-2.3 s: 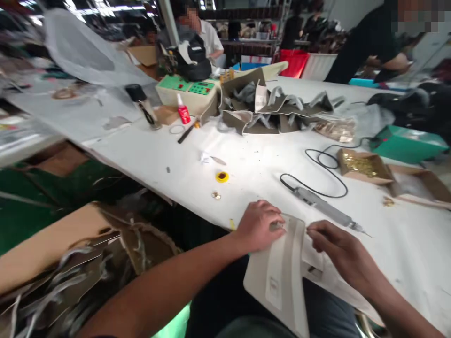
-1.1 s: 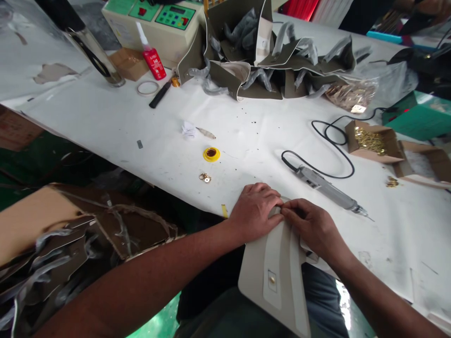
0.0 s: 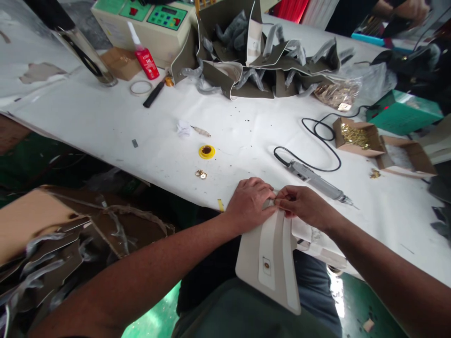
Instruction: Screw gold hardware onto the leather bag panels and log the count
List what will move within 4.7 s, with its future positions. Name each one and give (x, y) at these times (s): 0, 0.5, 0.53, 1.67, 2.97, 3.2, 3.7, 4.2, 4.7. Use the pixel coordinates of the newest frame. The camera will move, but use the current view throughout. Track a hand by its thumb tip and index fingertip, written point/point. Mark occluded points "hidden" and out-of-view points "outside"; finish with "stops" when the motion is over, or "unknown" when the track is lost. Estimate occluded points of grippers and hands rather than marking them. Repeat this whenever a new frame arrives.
beige and olive leather bag panel with wrapped handle: (268, 250) (268, 247) (268, 247) (268, 249) (268, 251) (268, 251) (268, 249) (269, 237) (270, 227)
grey corded electric screwdriver: (318, 183) (318, 183) (318, 183) (352, 178) (334, 178) (335, 179) (338, 183) (321, 189) (318, 182)
right hand: (273, 203)/(278, 204) (277, 198)/(282, 207) (280, 197)/(283, 207) (304, 176)/(308, 191) (286, 185)/(294, 193) (287, 188)/(295, 193) (288, 185)/(296, 195) (283, 190)/(293, 195) (318, 186)/(314, 174)

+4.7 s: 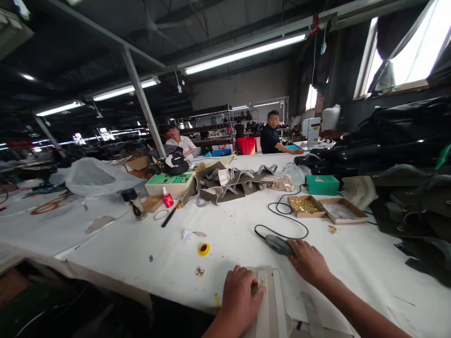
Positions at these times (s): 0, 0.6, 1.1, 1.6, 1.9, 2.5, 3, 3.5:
beige and olive leather bag panel with wrapped handle: (266, 310) (255, 310) (265, 309) (267, 311) (272, 317) (273, 320) (281, 304) (259, 282)
left hand: (260, 290)/(257, 290) (262, 303)/(264, 289) (263, 301)/(265, 281) (263, 301)/(267, 283) (264, 301)/(268, 286) (263, 298)/(266, 283) (266, 293)/(275, 288) (264, 292)/(270, 310)
right hand: (292, 253)/(287, 243) (268, 303)/(253, 296) (271, 283)/(273, 284) (273, 287)/(271, 279) (279, 286)/(274, 277) (282, 286)/(278, 276) (291, 268)/(293, 262) (276, 320)/(277, 311)

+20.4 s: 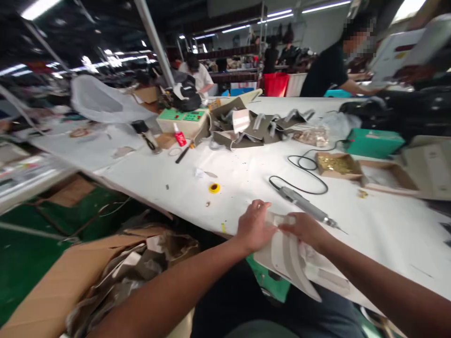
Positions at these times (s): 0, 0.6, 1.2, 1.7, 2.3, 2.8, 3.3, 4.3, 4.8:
beige and olive leather bag panel with wrapped handle: (283, 253) (279, 257) (279, 245) (282, 243) (282, 247) stops
left hand: (278, 226)/(275, 208) (281, 226)/(284, 223) stops
right hand: (280, 220)/(285, 223) (284, 222)/(286, 226) (376, 198)/(374, 198) (383, 209)/(381, 211) outside outside outside (407, 225)/(402, 228) (385, 219)/(382, 222)

